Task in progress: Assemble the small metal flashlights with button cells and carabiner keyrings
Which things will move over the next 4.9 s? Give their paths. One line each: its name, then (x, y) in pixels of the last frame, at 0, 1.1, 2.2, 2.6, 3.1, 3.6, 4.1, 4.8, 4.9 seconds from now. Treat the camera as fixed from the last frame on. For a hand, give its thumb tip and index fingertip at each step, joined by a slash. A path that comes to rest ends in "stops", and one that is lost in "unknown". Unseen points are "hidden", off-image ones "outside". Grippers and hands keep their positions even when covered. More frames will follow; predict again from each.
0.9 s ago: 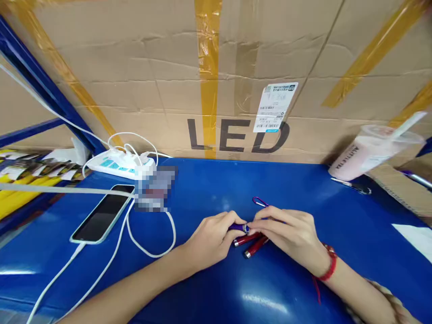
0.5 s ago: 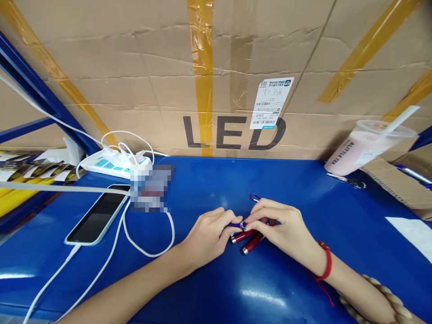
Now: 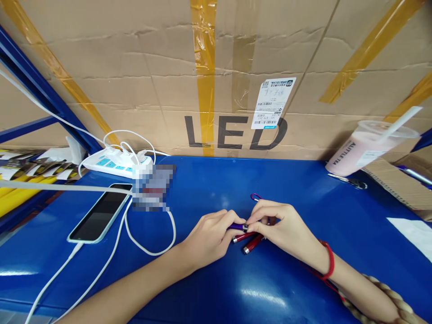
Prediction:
left hand: (240, 226)/(243, 228) (237, 222)/(245, 221) (237, 227)/(243, 230) (238, 226)/(243, 232) (238, 223)/(243, 231) (240, 223)/(248, 216) (238, 222)/(246, 221) (236, 221)/(245, 221) (237, 223)/(245, 225)
right hand: (245, 222)/(247, 229) (255, 220)/(246, 219) (258, 220)/(249, 222) (255, 220)/(251, 228) (245, 220)/(251, 229) (244, 220)/(251, 227) (244, 221)/(250, 226) (254, 221)/(246, 220) (255, 221)/(246, 222)

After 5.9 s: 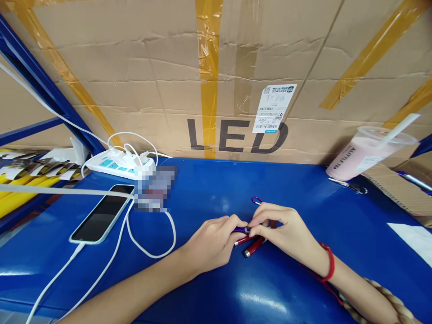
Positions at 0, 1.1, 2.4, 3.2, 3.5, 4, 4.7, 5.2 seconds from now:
left hand: (239, 231)/(245, 233) (240, 232)/(244, 238) (243, 233)/(245, 239) (238, 225)/(246, 223) (237, 221)/(242, 221) (239, 225)/(244, 228) (238, 229)/(241, 236) (239, 228)/(246, 229)
right hand: (245, 227)/(251, 233) (243, 234)/(258, 242) (249, 230)/(255, 245) (245, 226)/(255, 247) (248, 225)/(245, 220) (254, 223)/(246, 224) (245, 225)/(249, 232) (245, 227)/(251, 234)

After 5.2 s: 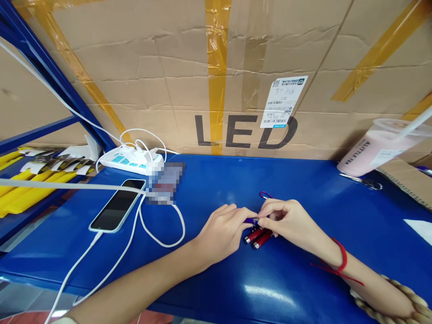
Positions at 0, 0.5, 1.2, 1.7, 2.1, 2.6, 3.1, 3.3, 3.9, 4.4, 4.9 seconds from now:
left hand: (248, 220)/(255, 221) (249, 220)/(254, 222) (253, 228)/(257, 225) (252, 224)/(258, 217) (246, 222)/(253, 224) (246, 218)/(252, 227) (249, 219)/(260, 220) (248, 217)/(260, 218) (248, 215)/(257, 213) (247, 218)/(255, 215) (249, 222)/(255, 223)
right hand: (254, 219)/(260, 226) (254, 220)/(262, 227) (256, 222)/(261, 227) (256, 216)/(260, 222) (252, 218)/(258, 224) (252, 220)/(258, 227) (254, 220)/(264, 228) (254, 220)/(263, 226) (256, 216)/(258, 212) (266, 215)/(259, 216) (259, 215)/(260, 223)

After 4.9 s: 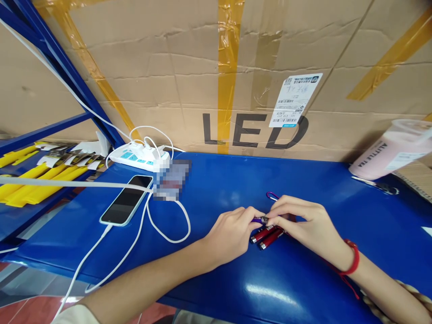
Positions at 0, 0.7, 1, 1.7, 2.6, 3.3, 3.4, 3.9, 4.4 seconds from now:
left hand: (256, 222)/(262, 223) (255, 219)/(261, 221) (255, 220)/(260, 219) (253, 216)/(262, 216) (257, 224)/(264, 228) (256, 219)/(260, 224) (256, 219)/(262, 224) (261, 223)/(268, 217) (260, 218)/(266, 221)
right hand: (267, 215)/(268, 223) (259, 215)/(267, 221) (259, 215)/(266, 221) (272, 215)/(264, 214) (279, 220)/(269, 223) (261, 220)/(266, 227) (261, 221)/(267, 226) (264, 222)/(269, 225) (267, 220)/(271, 220)

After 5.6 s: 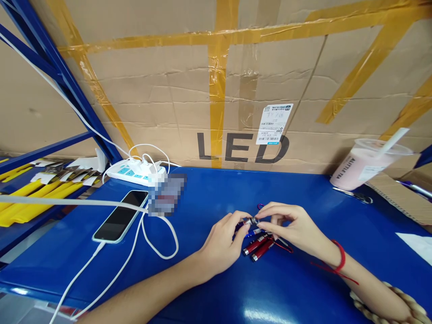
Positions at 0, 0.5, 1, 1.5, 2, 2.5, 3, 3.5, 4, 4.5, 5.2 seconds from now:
purple metal mini flashlight: (247, 221) (250, 226) (250, 224) (253, 226) (256, 238) (253, 229) (253, 229) (248, 228) (243, 222) (238, 218) (240, 220)
left hand: (247, 223)/(254, 222) (251, 229)/(258, 229) (251, 226)/(258, 224) (250, 227)/(259, 229) (254, 236)/(265, 243) (251, 229)/(261, 232) (252, 228)/(263, 224) (250, 228)/(260, 229) (244, 223)/(253, 223) (242, 219)/(247, 217) (243, 220)/(251, 219)
right hand: (257, 224)/(255, 221) (261, 225)/(257, 227) (260, 228)/(259, 228) (262, 228)/(262, 229) (259, 235)/(268, 241) (256, 227)/(259, 231) (256, 229)/(262, 231) (256, 227)/(262, 232) (267, 226)/(273, 241) (262, 227)/(251, 224) (274, 239)/(263, 241)

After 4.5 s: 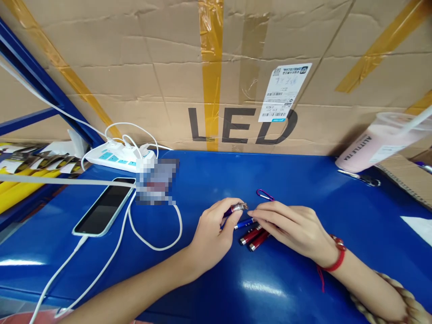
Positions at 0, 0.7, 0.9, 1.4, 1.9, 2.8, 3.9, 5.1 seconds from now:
purple metal mini flashlight: (236, 208) (237, 210) (238, 211) (239, 212) (241, 213) (241, 214) (244, 219) (245, 226)
left hand: (239, 210)/(246, 207) (241, 211)/(249, 209) (242, 212)/(250, 209) (243, 213)/(252, 211) (245, 215)/(252, 212) (243, 216)/(253, 214) (245, 218)/(256, 219) (245, 225)/(246, 236)
right hand: (263, 218)/(250, 214) (277, 234)/(264, 236) (285, 239)/(266, 239) (281, 245)/(268, 248) (297, 260)/(267, 261) (277, 248)/(257, 247) (267, 218)/(256, 222) (252, 223)/(255, 227)

